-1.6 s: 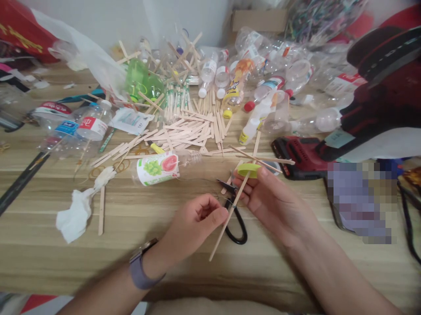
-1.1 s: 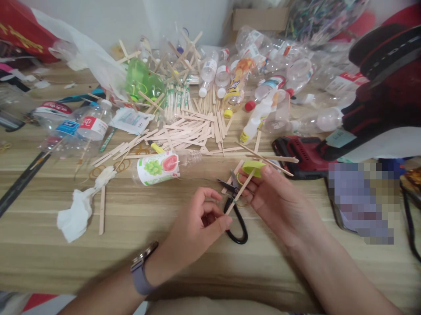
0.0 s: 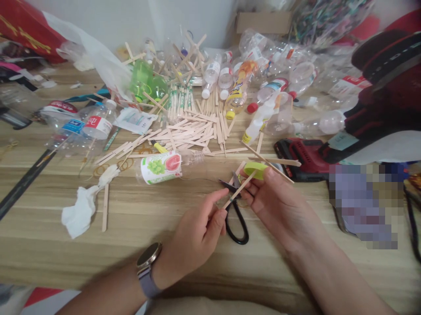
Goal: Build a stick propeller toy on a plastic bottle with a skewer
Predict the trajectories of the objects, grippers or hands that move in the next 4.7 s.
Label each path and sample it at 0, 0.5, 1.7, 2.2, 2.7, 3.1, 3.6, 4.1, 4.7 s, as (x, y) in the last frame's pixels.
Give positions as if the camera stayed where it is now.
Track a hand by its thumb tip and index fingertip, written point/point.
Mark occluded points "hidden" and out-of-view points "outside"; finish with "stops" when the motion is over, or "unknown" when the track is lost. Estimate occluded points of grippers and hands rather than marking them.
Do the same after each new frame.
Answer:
wooden stick propeller on skewer with lime cap: (255, 171) (244, 178) (234, 175) (235, 174) (236, 174) (239, 169) (247, 169) (242, 170) (240, 172)
left hand: (224, 211)/(228, 192) (222, 208)/(229, 192) (217, 202)/(221, 189) (217, 202)/(222, 192) (217, 202)/(222, 190) (217, 202)/(220, 185) (222, 208)/(222, 193) (220, 209)/(225, 195) (221, 207)/(227, 196)
right hand: (263, 166)/(251, 167) (244, 182)/(231, 172) (224, 192)/(229, 201) (222, 196)/(225, 201) (222, 196)/(224, 199) (222, 197)/(221, 188) (224, 195)/(225, 192) stops

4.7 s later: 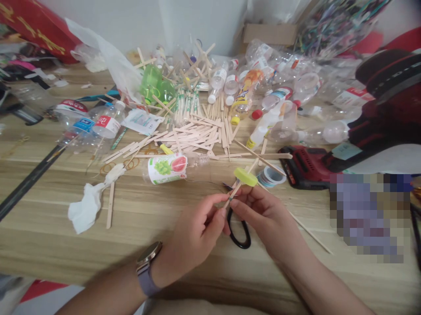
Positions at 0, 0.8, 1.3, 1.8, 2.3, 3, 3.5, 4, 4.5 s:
wooden stick propeller on skewer with lime cap: (245, 177) (245, 178) (243, 182) (238, 182) (236, 183) (240, 186) stops
left hand: (225, 209)/(231, 199) (224, 210)/(232, 200) (227, 210)/(229, 207) (224, 200)/(223, 215) (224, 200)/(223, 215) (225, 204)/(223, 221) (227, 205)/(225, 220) (225, 202)/(224, 221) (226, 205)/(228, 222)
right hand: (228, 200)/(230, 198) (230, 199)/(232, 200) (228, 204)/(229, 207) (227, 204)/(224, 207) (226, 205)/(223, 206) (225, 206)/(229, 211) stops

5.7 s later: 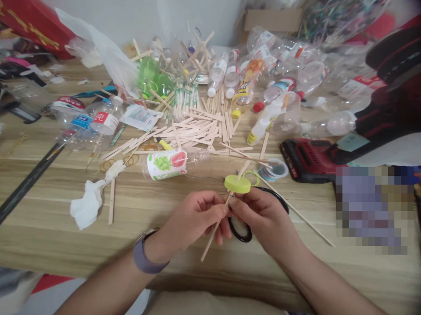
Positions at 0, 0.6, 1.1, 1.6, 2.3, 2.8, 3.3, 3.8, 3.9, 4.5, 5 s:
wooden stick propeller on skewer with lime cap: (237, 184) (243, 184) (244, 188) (244, 191) (250, 181) (244, 185) (244, 188) (247, 188) (247, 187) (243, 191) (242, 193)
left hand: (229, 209)/(226, 218) (230, 206)/(227, 213) (223, 210)/(218, 218) (223, 211)/(216, 221) (221, 198)/(222, 224) (231, 202)/(224, 220) (227, 209)/(223, 222) (227, 208)/(220, 224) (227, 208)/(220, 224) (223, 213)/(212, 225) (218, 212)/(209, 224)
right hand: (226, 198)/(229, 208) (230, 197)/(232, 208) (226, 200)/(230, 210) (225, 201)/(233, 217) (235, 198)/(232, 201) (229, 197)/(229, 211) (227, 202)/(230, 214) (230, 201)/(235, 211) (229, 200)/(237, 213) (227, 206)/(230, 215) (226, 206)/(229, 213)

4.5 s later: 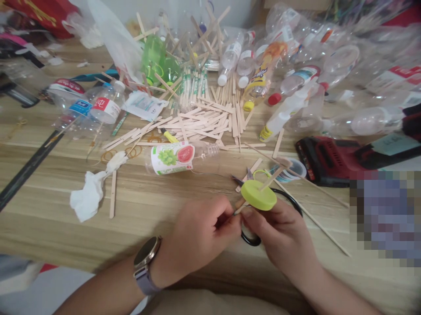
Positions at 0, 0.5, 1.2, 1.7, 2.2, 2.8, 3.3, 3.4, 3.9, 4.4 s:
wooden stick propeller on skewer with lime cap: (259, 194) (258, 197) (267, 183) (260, 185) (249, 182) (250, 187) (285, 169) (290, 166) (332, 158) hidden
clear plastic bottle with green and pink fruit label: (179, 157) (179, 157) (179, 157) (179, 157) (179, 157) (179, 157) (179, 157) (179, 157) (183, 155) (188, 161)
left hand: (233, 216)/(222, 228) (228, 214)/(217, 227) (245, 207)/(241, 222) (239, 208)/(225, 229) (233, 199)/(228, 221) (236, 202)/(225, 220) (242, 218)/(231, 238) (242, 222)/(231, 243) (192, 173)/(195, 145) (184, 186)/(188, 148)
right hand: (240, 209)/(242, 220) (239, 209)/(242, 218) (249, 198)/(248, 203) (243, 200)/(248, 212) (246, 193)/(242, 188) (234, 210)/(228, 183) (303, 176)/(274, 159) (307, 173)/(280, 158) (359, 169)/(323, 147) unknown

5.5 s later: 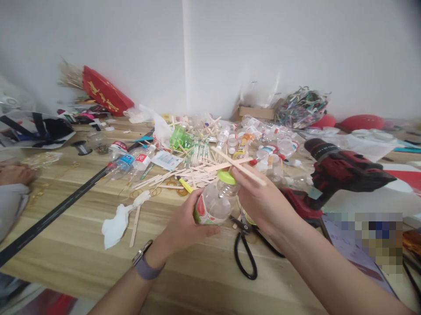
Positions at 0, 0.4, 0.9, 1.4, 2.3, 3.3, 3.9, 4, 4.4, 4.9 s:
wooden stick propeller on skewer with lime cap: (227, 176) (216, 174) (190, 161) (179, 158) (236, 173) (241, 187) (235, 186) stops
clear plastic bottle with green and pink fruit label: (212, 204) (207, 204) (195, 199) (190, 196) (228, 222) (224, 233) (222, 224) stops
left hand: (222, 229)/(210, 189) (217, 225)/(205, 189) (205, 211)/(191, 183) (197, 204)/(185, 177) (241, 238)/(229, 199) (216, 216)/(234, 216) (211, 199)/(231, 210) stops
right hand: (228, 165)/(225, 171) (230, 172)/(216, 165) (236, 238)/(222, 238) (260, 248)/(249, 252) (259, 171)/(256, 155) (245, 178)/(241, 179) (237, 178)/(233, 180) (236, 179)/(232, 181) (238, 177)/(234, 177) (239, 176)/(234, 177)

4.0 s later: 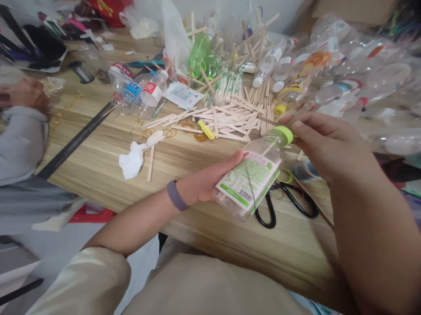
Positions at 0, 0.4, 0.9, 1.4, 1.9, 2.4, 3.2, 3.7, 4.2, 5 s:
wooden stick propeller on skewer with lime cap: (284, 134) (287, 133) (289, 132) (285, 134) (284, 130) (253, 97) (216, 93) (219, 100) (237, 93) (296, 129)
clear plastic bottle with green and pink fruit label: (249, 179) (249, 177) (249, 178) (249, 179) (250, 178) (243, 157) (237, 150) (241, 157) (241, 165) (259, 197)
left hand: (244, 148)/(268, 165) (245, 150)/(268, 165) (245, 149)/(265, 166) (245, 149)/(266, 168) (254, 153)/(267, 167) (240, 145)/(237, 145) (241, 143)/(230, 142) (243, 146)/(235, 140) (249, 151)/(241, 129) (268, 190)/(277, 164)
right hand: (288, 123)/(280, 126) (295, 120)/(285, 121) (297, 119)/(288, 120) (296, 120)/(285, 123) (301, 125)/(282, 129) (338, 108)/(328, 99) (240, 187)/(237, 193) (240, 189)/(233, 209) (245, 202)/(256, 220) (317, 127)/(275, 126)

